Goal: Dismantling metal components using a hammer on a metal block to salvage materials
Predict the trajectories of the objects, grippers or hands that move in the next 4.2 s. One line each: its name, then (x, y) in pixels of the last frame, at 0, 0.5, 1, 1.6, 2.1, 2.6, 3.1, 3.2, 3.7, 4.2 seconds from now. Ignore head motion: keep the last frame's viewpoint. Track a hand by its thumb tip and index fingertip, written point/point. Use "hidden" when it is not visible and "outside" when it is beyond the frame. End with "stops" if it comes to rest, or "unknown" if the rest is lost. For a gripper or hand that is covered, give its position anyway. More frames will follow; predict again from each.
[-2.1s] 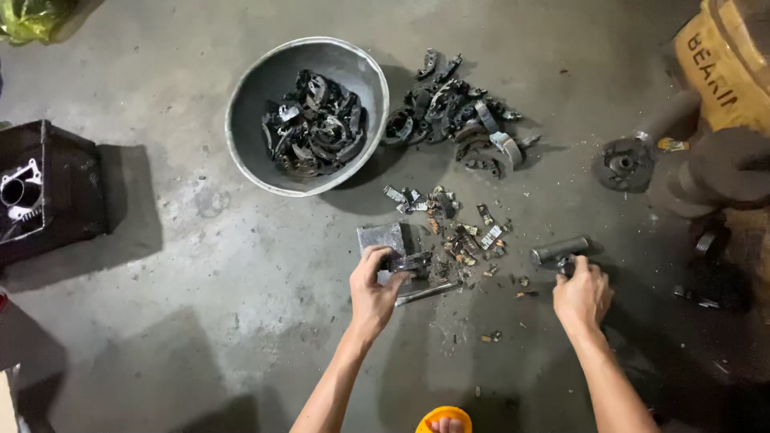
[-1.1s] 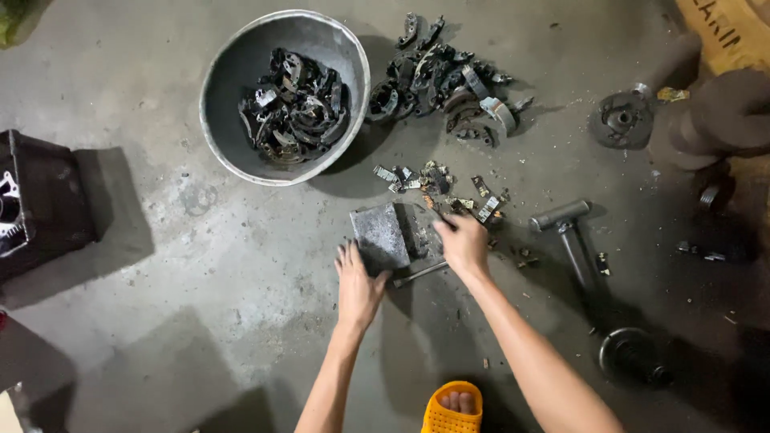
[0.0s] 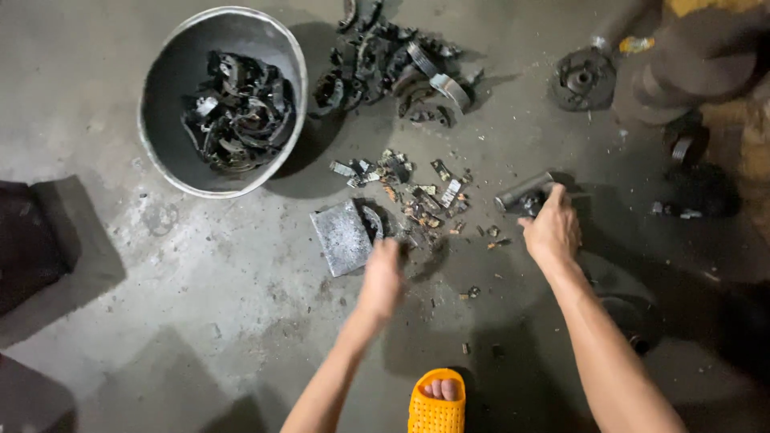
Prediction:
metal hammer with cylindrical head: (534, 203) (499, 207) (473, 184) (431, 163) (454, 167) (457, 209) (471, 219) (483, 220) (445, 210) (473, 202)
flat steel chisel: (401, 250) (393, 173) (410, 175) (396, 179) (376, 174) (404, 206) (405, 220) (403, 218) (391, 219) (363, 206)
left hand: (395, 267)/(400, 248) (391, 196)/(393, 189) (385, 204)/(399, 197) (377, 218)/(390, 208) (368, 209)/(377, 199) (380, 232)/(388, 230) (379, 243)/(395, 234) (379, 243)/(398, 231) (370, 262)/(378, 242) (365, 232)/(363, 226)
right hand: (525, 220)/(550, 195) (478, 215)/(484, 224) (461, 202)/(463, 208) (428, 183)/(425, 188) (442, 182)/(448, 183) (446, 226)/(449, 233) (466, 231)/(465, 237) (469, 227)/(469, 234) (430, 226)/(440, 230) (459, 214)/(464, 218)

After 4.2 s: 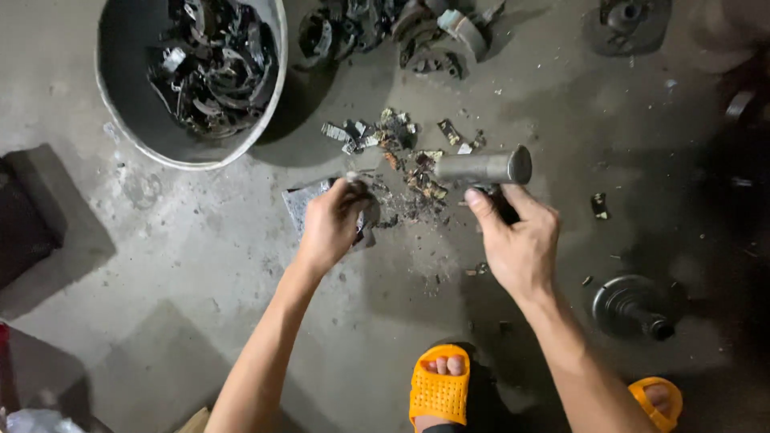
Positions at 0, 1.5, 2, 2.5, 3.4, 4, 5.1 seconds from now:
metal hammer with cylindrical head: (486, 179) (547, 183) (547, 183) (547, 183) (524, 227) (475, 229) (574, 171)
flat steel chisel: (355, 188) (422, 226) (375, 224) (346, 188) (402, 199) (417, 196) hidden
dark curved brake shoe: (370, 205) (370, 205) (370, 205) (370, 205) hidden hidden (383, 191)
left hand: (367, 204)/(364, 199) (337, 220)/(321, 215) (369, 259)/(369, 244) (363, 206)/(355, 190) (402, 212)/(405, 206) (410, 212)/(415, 207) (388, 216)/(386, 215)
right hand: (468, 194)/(474, 197) (450, 235)/(452, 220) (367, 231)/(369, 232) (492, 176)/(497, 160) (501, 233)/(507, 236) (455, 242)/(460, 252) (569, 189)/(585, 177)

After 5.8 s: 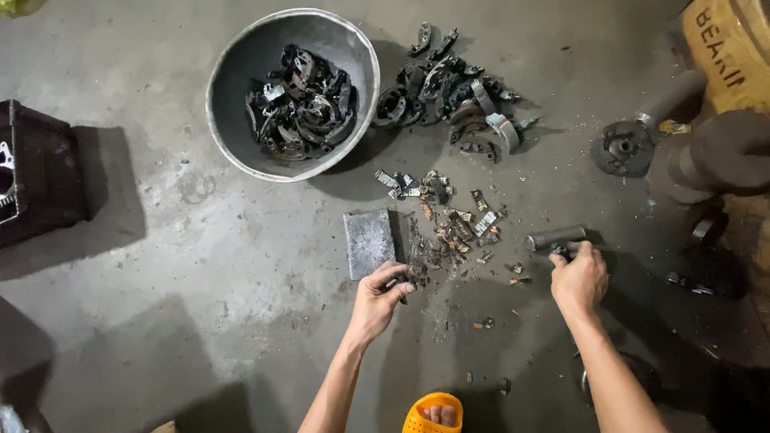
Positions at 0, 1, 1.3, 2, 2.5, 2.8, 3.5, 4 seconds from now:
dark curved brake shoe: (398, 280) (397, 286) (314, 205) hidden hidden hidden hidden hidden
small grey brake shoe: hidden hidden hidden (372, 125) (387, 164) (282, 123) (265, 74) (265, 74)
brake shoe with pale lining: (503, 132) (503, 132) (503, 132) (503, 132) (503, 132) (503, 132) (503, 130) (396, 101)
left hand: (416, 287)/(415, 275) (411, 294)/(413, 291) (333, 204)/(333, 195) (387, 135)/(383, 112) (382, 181)/(385, 153) (288, 122)/(291, 107) (494, 131)/(501, 125) (399, 107)/(396, 112)
right hand: (555, 258)/(571, 255) (561, 259)/(573, 254) (553, 258)/(570, 255) (545, 263)/(565, 261) (551, 268)/(567, 265) (556, 274)/(571, 272) (548, 265)/(566, 254) (544, 269)/(559, 263)

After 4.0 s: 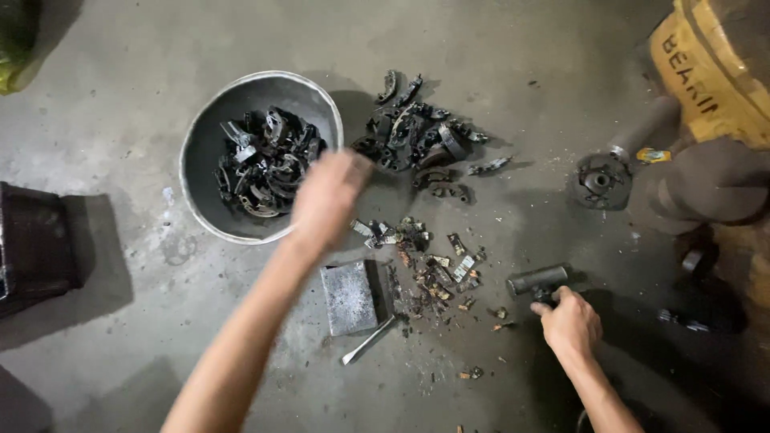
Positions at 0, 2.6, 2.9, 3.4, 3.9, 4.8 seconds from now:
metal hammer with cylindrical head: (541, 287) hidden hidden hidden (526, 238) (522, 246)
brake shoe with pale lining: (359, 162) (324, 358) (332, 362) (325, 377) (387, 356) (421, 391)
left hand: (361, 169)/(362, 171) (327, 356)/(330, 345) (334, 362)/(337, 356) (325, 376)/(328, 365) (400, 361)/(395, 339) unknown

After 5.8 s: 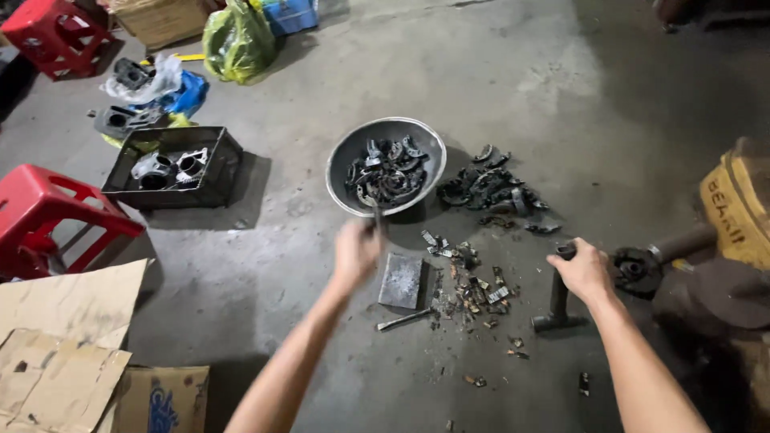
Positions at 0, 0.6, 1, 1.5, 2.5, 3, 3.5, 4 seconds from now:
metal hammer with cylindrical head: (558, 298) (554, 308) (558, 334) (554, 334) (572, 343) (478, 322) (423, 261) (419, 272)
brake shoe with brownish lining: hidden hidden hidden (471, 207) (400, 277) (413, 285) (420, 290) (415, 295)
left hand: (383, 227)/(380, 232) (435, 290)/(428, 276) (453, 275)/(451, 275) (480, 211)/(467, 208) (410, 276)/(400, 274) (409, 294)/(404, 287) (414, 295)/(401, 293) (411, 295)/(401, 294)
right hand: (553, 260)/(567, 251) (538, 263)/(549, 257) (580, 376)/(575, 354) (576, 373)/(568, 352) (578, 377)/(592, 361) (472, 346)/(485, 349) (412, 277)/(423, 285) (423, 289)/(435, 288)

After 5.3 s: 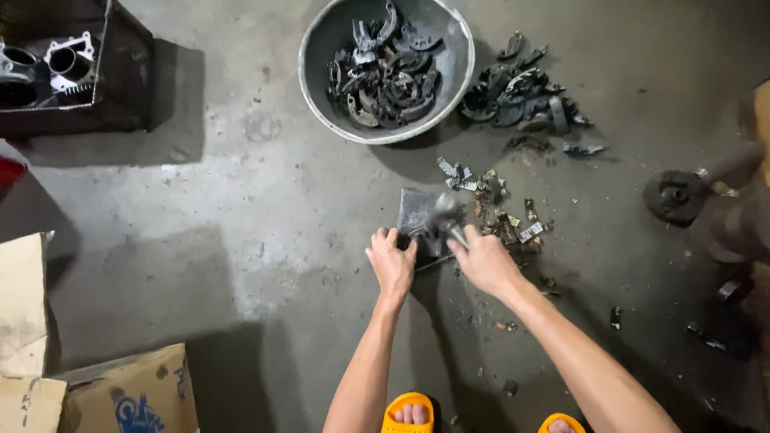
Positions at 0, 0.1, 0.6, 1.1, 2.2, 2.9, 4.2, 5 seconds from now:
metal hammer with cylindrical head: (448, 219) (461, 200) (459, 196) (606, 213) (616, 208) (599, 210) (508, 207) (491, 179)
brake shoe with brownish lining: (417, 237) (420, 231) (420, 236) (423, 238) (438, 235) hidden hidden hidden
worn dark brake shoe: (528, 144) (528, 144) (528, 144) (528, 144) (528, 144) (507, 145) (451, 227) (448, 229)
left hand: (417, 242)/(403, 243) (417, 240)/(403, 243) (417, 242)/(402, 245) (419, 242)/(407, 241) (457, 241)/(409, 212) (486, 161)/(478, 155) (445, 234)/(436, 230) (442, 236)/(425, 234)
right hand: (451, 246)/(466, 247) (462, 233)/(475, 228) (453, 226)/(468, 230) (598, 235)/(607, 248) (623, 228)/(630, 240) (628, 231)/(626, 234) (501, 237)/(508, 236) (483, 216)/(500, 216)

